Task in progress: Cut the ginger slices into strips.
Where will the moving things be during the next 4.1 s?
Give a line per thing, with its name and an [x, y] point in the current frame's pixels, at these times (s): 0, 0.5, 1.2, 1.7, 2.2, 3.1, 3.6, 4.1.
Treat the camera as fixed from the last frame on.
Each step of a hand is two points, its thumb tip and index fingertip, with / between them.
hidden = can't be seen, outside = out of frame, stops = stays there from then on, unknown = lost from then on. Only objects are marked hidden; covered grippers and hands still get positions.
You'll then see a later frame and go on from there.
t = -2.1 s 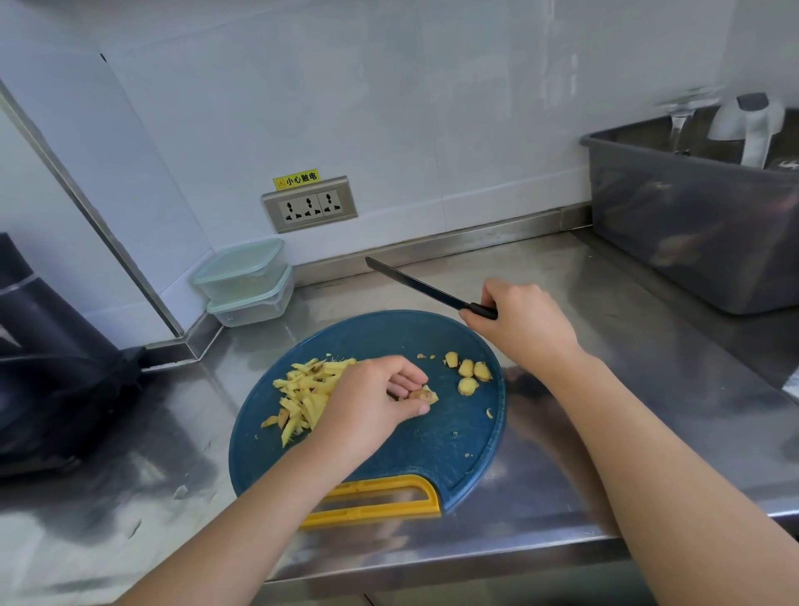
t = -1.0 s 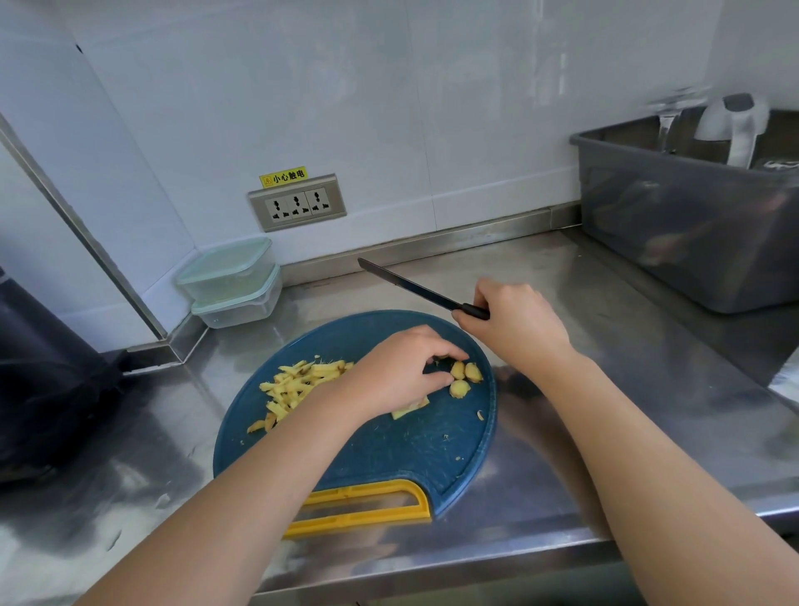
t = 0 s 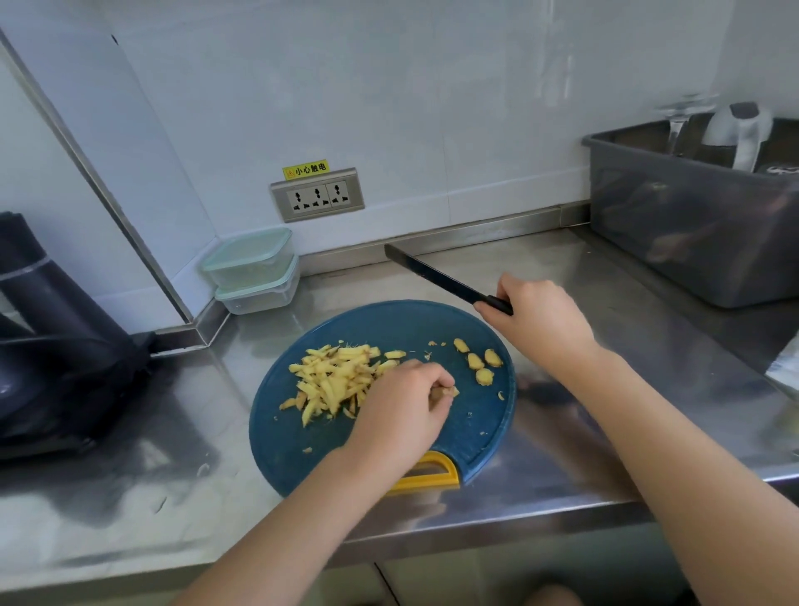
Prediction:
black kitchen knife: [477, 296] [496, 382] [481, 402] [478, 401] [465, 401] [465, 390] [456, 387] [471, 388]
left hand: [452, 386]/[458, 376] [445, 389]/[449, 376] [448, 391]/[452, 383] [446, 391]/[451, 389] [443, 391]/[448, 392] [445, 389]/[446, 390] [439, 391]/[441, 395] [440, 391]/[441, 396]
right hand: [476, 301]/[502, 306] [504, 379]/[537, 396] [486, 398]/[510, 410] [482, 404]/[503, 411] [493, 427]/[489, 390] [469, 373]/[487, 407] [461, 392]/[465, 400] [473, 385]/[487, 404]

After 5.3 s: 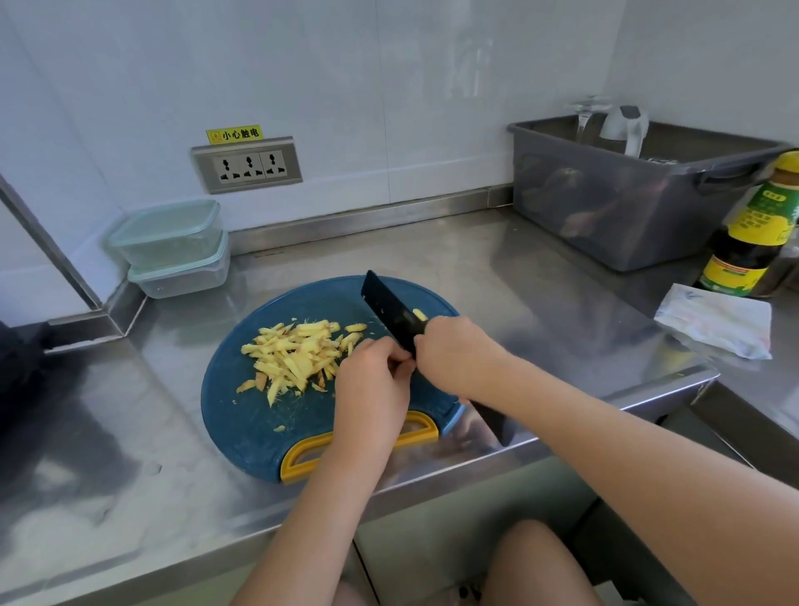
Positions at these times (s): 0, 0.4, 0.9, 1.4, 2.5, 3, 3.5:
black kitchen knife: [418, 340] [437, 341] [418, 349] [430, 351] [418, 359] [426, 355] [424, 350]
right hand: [424, 339]/[425, 354] [436, 327]/[449, 354] [429, 351]/[435, 355] [433, 347]/[438, 367] [427, 366]/[432, 363] [424, 375]/[429, 367] [432, 360]/[429, 343]

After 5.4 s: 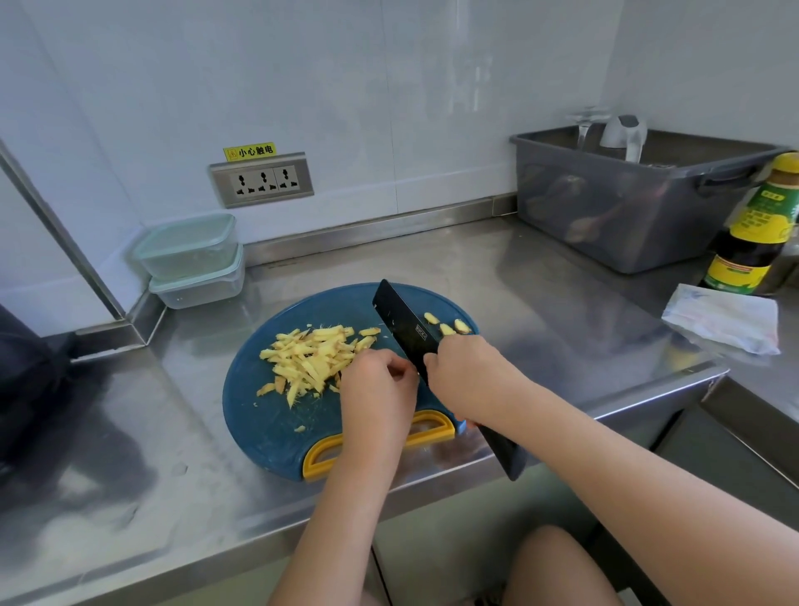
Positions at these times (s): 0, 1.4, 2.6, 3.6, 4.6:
black kitchen knife: [432, 361] [431, 367] [471, 345] [446, 347] [487, 318]
left hand: [408, 361]/[415, 368] [409, 372]/[422, 385] [399, 366]/[408, 370] [412, 386]/[436, 324] [399, 360]/[351, 300]
right hand: [431, 359]/[433, 366] [438, 391]/[435, 370] [472, 337]/[481, 368] [443, 345]/[452, 322] [500, 326]/[529, 308]

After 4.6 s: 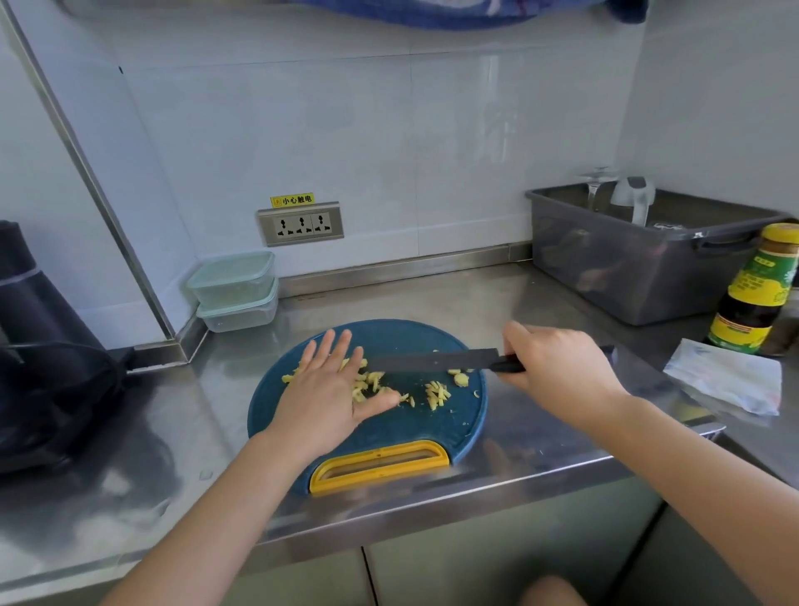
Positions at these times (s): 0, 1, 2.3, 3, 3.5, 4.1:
black kitchen knife: [484, 360] [514, 351] [507, 331] stops
oval ginger slice: [452, 368] [452, 368] [443, 380] [446, 393] stops
small round ginger slice: [466, 365] [466, 365] [466, 365] [467, 366] [444, 382] [446, 389]
left hand: [400, 392]/[365, 336] [366, 374]/[378, 362] [445, 380]/[447, 372] [474, 360]/[475, 353] [445, 377]/[449, 375] [448, 394]/[456, 387]
right hand: [497, 368]/[521, 353] [508, 359]/[530, 370] [503, 333]/[506, 357] stops

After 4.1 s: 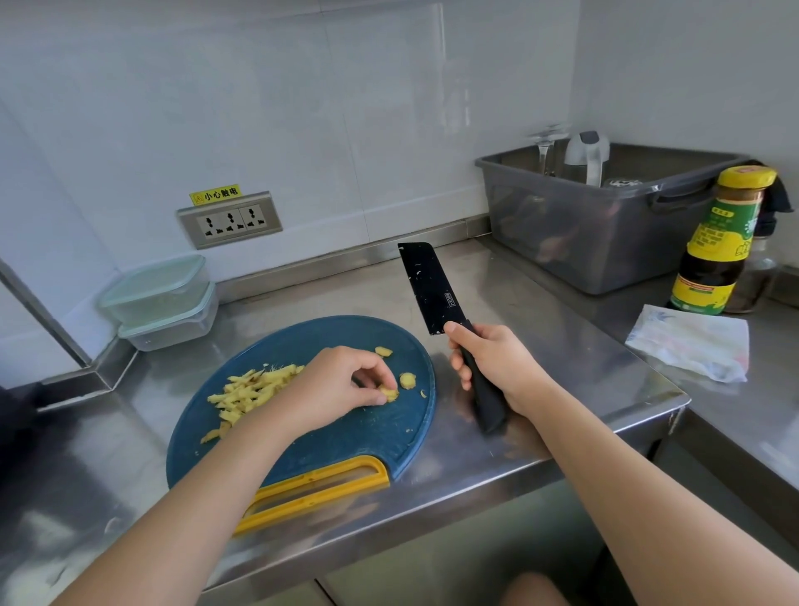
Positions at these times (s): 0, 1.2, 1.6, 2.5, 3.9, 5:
narrow ginger slice: [383, 351] hidden hidden hidden [389, 338] [387, 392]
round ginger slice: [407, 380] [410, 378] [399, 377] [385, 390] [385, 392] [387, 397]
left hand: [390, 397]/[398, 389] [415, 378]/[412, 367] [404, 370]/[410, 370] [397, 381]/[403, 376] [389, 333]/[392, 338] [396, 377]/[397, 368]

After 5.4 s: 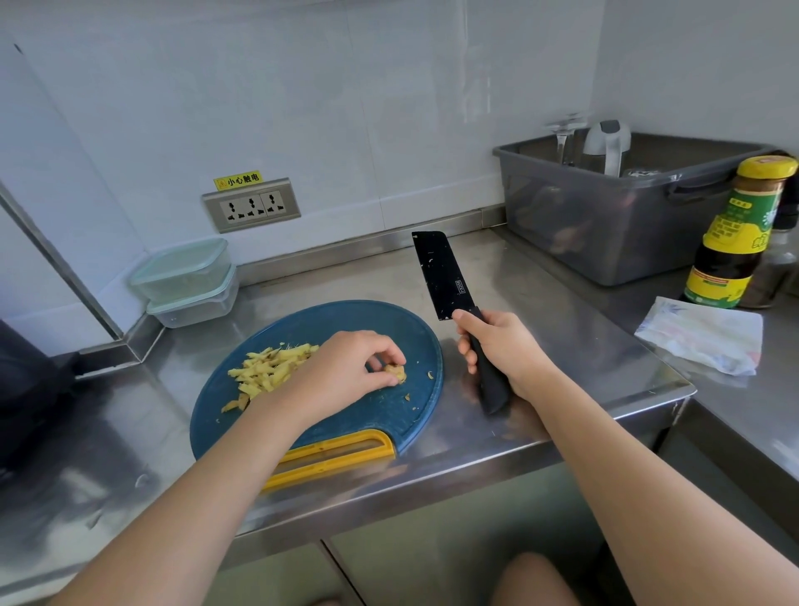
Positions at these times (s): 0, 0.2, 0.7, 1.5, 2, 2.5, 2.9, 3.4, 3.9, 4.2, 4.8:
black kitchen knife: [459, 309] [460, 309] [447, 332] [428, 377] [424, 375] [416, 373] [407, 370] [414, 370] [422, 368] [414, 370] [406, 366]
left hand: [399, 375]/[409, 363] [399, 374]/[409, 364] [390, 385]/[381, 356] [391, 381]/[397, 376] stops
right hand: [454, 312]/[458, 334] [454, 313]/[458, 334] [443, 334]/[458, 351] [422, 381]/[443, 380] [421, 376]/[438, 378] [413, 377]/[429, 376] [426, 389]/[424, 385] [417, 379]/[432, 382] [419, 366]/[438, 378] [413, 373]/[433, 375] [414, 378]/[424, 376]

